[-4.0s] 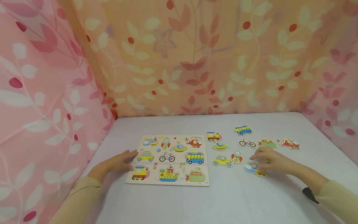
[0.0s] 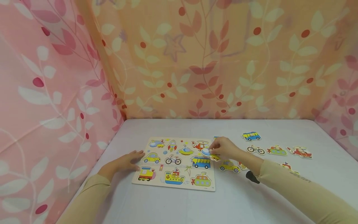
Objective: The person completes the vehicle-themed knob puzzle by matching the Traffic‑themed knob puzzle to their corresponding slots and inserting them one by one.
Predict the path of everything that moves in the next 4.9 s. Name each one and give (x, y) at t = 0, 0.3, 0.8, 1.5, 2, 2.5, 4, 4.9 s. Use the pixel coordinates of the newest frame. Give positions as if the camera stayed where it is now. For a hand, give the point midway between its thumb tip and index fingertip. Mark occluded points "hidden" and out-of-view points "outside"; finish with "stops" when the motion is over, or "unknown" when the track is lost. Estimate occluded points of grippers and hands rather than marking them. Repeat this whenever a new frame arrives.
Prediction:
airplane puzzle piece: (210, 154) (205, 152) (198, 149) (186, 149) (185, 149) (179, 147) (167, 144) (158, 144)
right hand: (209, 152) (205, 150) (197, 148) (186, 148) (183, 148) (179, 145) (166, 142) (157, 142)

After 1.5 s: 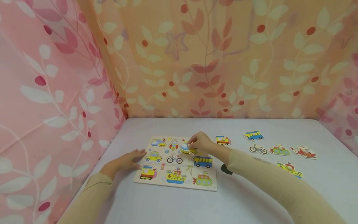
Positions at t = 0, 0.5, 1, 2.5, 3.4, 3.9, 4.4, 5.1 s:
airplane puzzle piece: (188, 149) (186, 148) (180, 146) (169, 143) (160, 143) (158, 143) stops
right hand: (187, 147) (185, 147) (181, 144) (167, 141) (159, 141) (156, 142) stops

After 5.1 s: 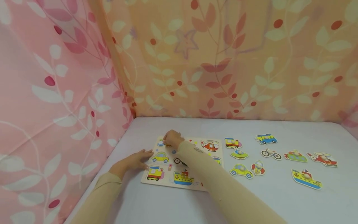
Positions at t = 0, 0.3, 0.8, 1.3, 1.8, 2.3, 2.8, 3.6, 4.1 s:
right hand: (162, 143) (165, 139) (173, 134) (184, 132) (190, 131) (199, 131) (211, 133) (236, 136) (251, 142)

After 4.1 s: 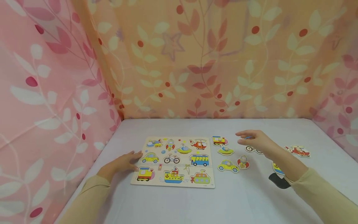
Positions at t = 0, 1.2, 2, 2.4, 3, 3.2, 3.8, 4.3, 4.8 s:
rocket puzzle piece: (243, 163) (243, 163) (243, 163) (243, 162) (241, 155) (236, 153) (223, 149) (213, 147) (203, 144)
right hand: (236, 138) (243, 160) (242, 163) (242, 162) (240, 155) (235, 154) (221, 150) (211, 147) (203, 142)

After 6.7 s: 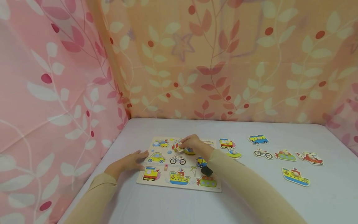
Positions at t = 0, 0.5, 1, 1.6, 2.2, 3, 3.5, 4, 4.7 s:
flying saucer puzzle piece: (233, 154) (233, 154) (233, 154) (233, 154) (233, 154) (233, 154) (233, 153) (233, 154) (225, 147)
right hand: (178, 145) (176, 146) (176, 147) (184, 141) (206, 138) (231, 149) (233, 153) (233, 155) (225, 148)

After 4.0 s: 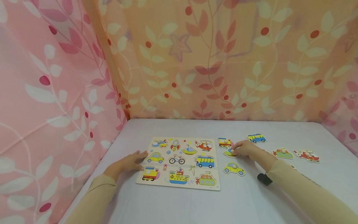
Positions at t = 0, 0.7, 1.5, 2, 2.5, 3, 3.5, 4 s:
flying saucer puzzle piece: (231, 153) (223, 146) (210, 147) (203, 149) (196, 151) (190, 151) stops
right hand: (232, 154) (223, 147) (211, 147) (202, 148) (195, 150) (190, 151) (188, 151) (200, 143)

